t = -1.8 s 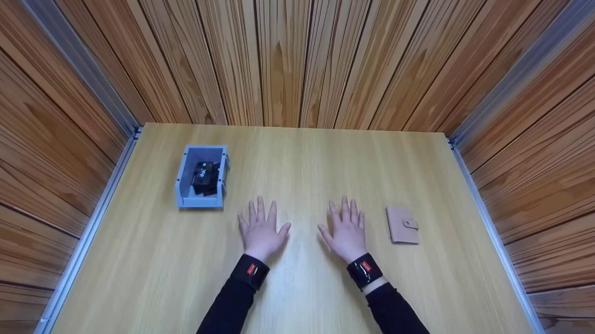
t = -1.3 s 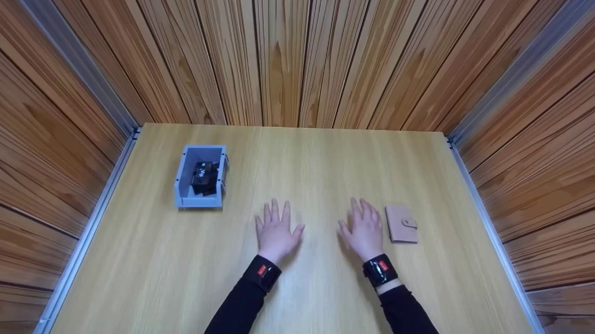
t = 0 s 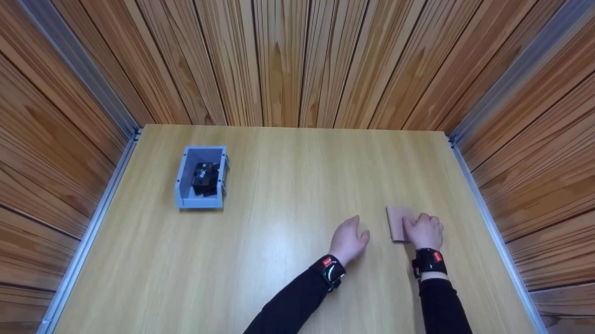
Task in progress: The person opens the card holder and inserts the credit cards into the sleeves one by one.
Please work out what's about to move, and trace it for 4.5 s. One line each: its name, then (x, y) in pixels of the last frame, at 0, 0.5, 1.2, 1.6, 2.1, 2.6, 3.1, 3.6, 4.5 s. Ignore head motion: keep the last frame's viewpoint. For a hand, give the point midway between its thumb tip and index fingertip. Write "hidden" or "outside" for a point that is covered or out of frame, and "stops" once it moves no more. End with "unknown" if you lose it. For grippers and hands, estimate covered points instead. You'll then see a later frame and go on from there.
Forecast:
pink card holder with snap strap: (403, 225) (401, 224) (383, 230) (373, 230) (354, 226) (334, 220) (320, 217) (313, 217) (311, 217)
left hand: (366, 224) (375, 227) (376, 231) (365, 229) (345, 223) (326, 218) (311, 214) (305, 214) (304, 214)
right hand: (418, 219) (413, 220) (395, 226) (386, 227) (368, 223) (347, 218) (333, 215) (327, 216) (326, 215)

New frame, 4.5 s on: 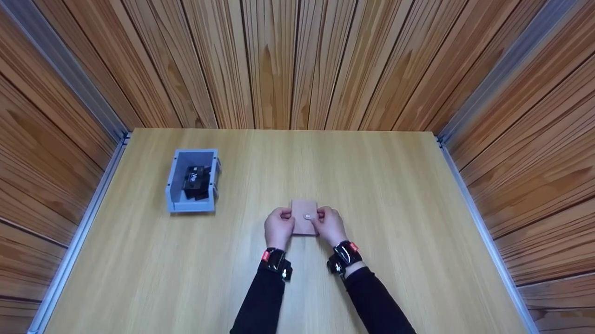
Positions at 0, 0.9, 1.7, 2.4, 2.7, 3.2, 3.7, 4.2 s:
right hand: (319, 216) (313, 216) (317, 215) (323, 215) (327, 210) (332, 213) (337, 217) (337, 217)

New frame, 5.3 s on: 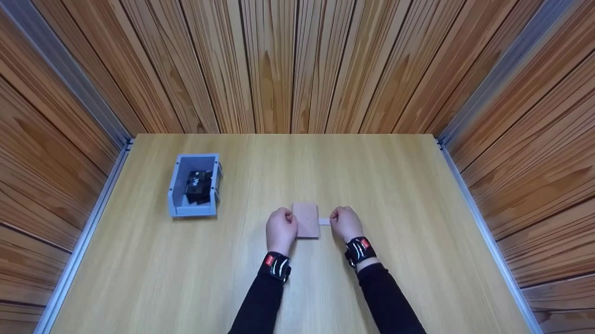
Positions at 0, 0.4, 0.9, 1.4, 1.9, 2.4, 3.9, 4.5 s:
left hand: (298, 218) (315, 223) (320, 228) (321, 229) (320, 228) (316, 226) (277, 226) (271, 231)

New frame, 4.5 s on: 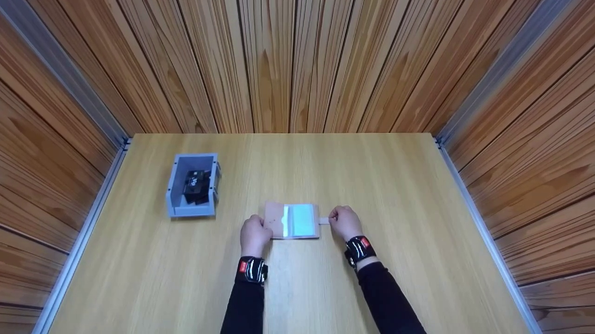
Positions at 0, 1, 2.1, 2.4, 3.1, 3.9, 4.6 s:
left hand: (270, 231) (268, 230) (267, 229) (268, 229) (269, 217) (268, 213) (242, 200)

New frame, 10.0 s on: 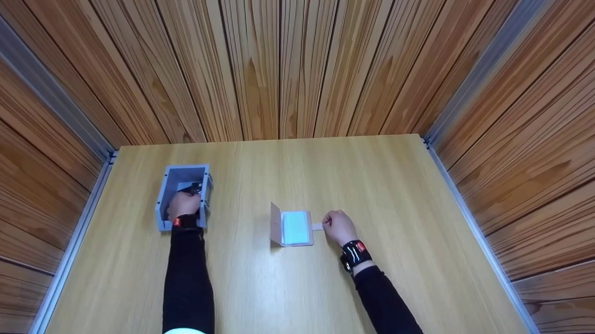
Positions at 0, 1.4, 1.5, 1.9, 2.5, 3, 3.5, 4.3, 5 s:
black VIP credit card: (192, 190) (195, 188) (194, 185) (191, 179) (196, 172) (216, 172) (238, 179) (264, 192) (284, 211)
left hand: (200, 201) (191, 196) (190, 194) (187, 188) (190, 179) (209, 181) (231, 189) (263, 203) (282, 217)

